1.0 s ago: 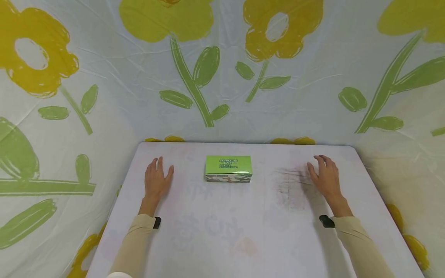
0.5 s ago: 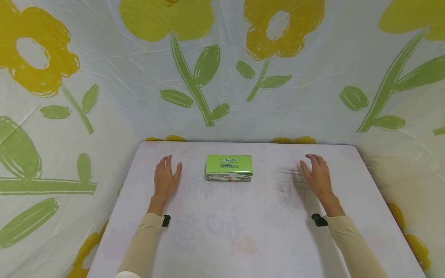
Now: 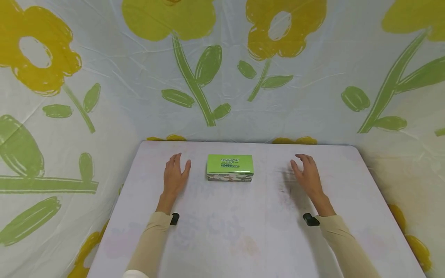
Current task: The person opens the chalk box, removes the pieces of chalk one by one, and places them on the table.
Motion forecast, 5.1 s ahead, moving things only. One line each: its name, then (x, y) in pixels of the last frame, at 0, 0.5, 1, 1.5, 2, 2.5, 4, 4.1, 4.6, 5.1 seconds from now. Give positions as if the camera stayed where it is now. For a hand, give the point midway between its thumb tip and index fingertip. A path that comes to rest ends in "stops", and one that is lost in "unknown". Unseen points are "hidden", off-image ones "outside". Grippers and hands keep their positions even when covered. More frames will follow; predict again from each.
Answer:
left hand: (192, 157) (202, 156) (211, 157) (217, 160) (219, 161) (220, 166) (223, 175) stops
right hand: (301, 159) (289, 158) (278, 157) (266, 158) (258, 158) (259, 160) (242, 175) (242, 175) (243, 175) (242, 171)

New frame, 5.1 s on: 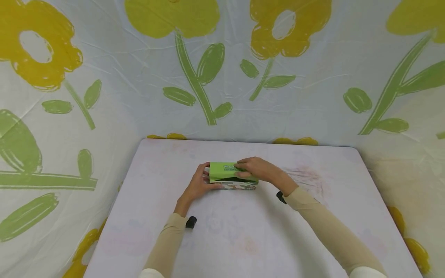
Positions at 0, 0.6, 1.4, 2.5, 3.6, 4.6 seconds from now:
right hand: (242, 170) (251, 160) (263, 162) (261, 152) (262, 158) (259, 172)

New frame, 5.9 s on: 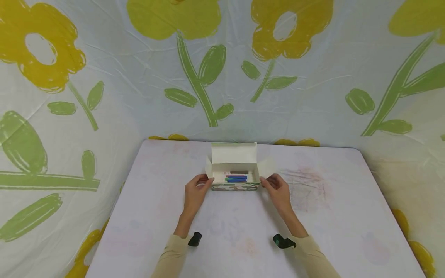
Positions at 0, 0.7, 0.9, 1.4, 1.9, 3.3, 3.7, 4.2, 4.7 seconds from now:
left hand: (219, 178) (217, 181) (217, 182) (219, 182) (219, 183) (229, 184) stops
right hand: (270, 180) (269, 180) (268, 180) (268, 182) (268, 182) (246, 171) (245, 172) (244, 175) (243, 177)

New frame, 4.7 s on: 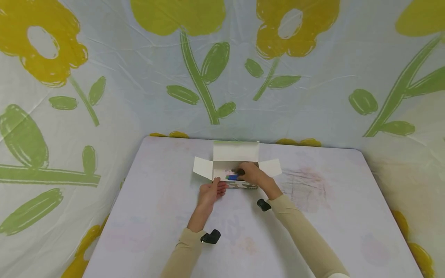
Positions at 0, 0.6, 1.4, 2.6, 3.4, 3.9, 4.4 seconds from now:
blue chalk stick: (235, 178) (235, 176) (244, 162) (288, 152) (290, 172) (289, 177) (287, 177)
right hand: (244, 175) (244, 175) (253, 166) (297, 150) (299, 171) (298, 176) (299, 167)

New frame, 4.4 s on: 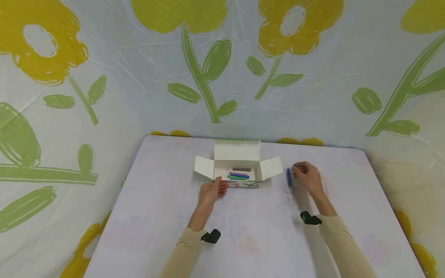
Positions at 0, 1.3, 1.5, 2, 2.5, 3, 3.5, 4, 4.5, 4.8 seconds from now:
blue chalk stick: (240, 175) (240, 175) (240, 175) (240, 175) (235, 177) (235, 176) (238, 169) (253, 163) (269, 154) (282, 154)
right hand: (302, 166) (258, 160) (252, 166) (244, 175) (244, 177) (245, 178) (246, 173) (259, 159) (278, 151) (292, 149)

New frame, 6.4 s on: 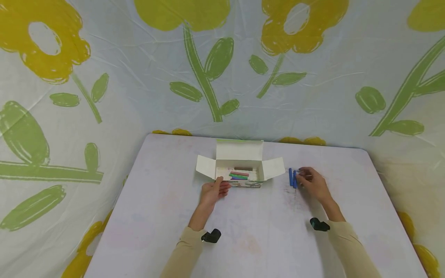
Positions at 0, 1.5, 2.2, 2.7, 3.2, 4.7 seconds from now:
pink chalk stick: (240, 173) (240, 173) (240, 173) (240, 173) (234, 172) (263, 155)
right hand: (306, 173) (275, 150) (249, 167) (245, 173) (244, 176) (270, 152)

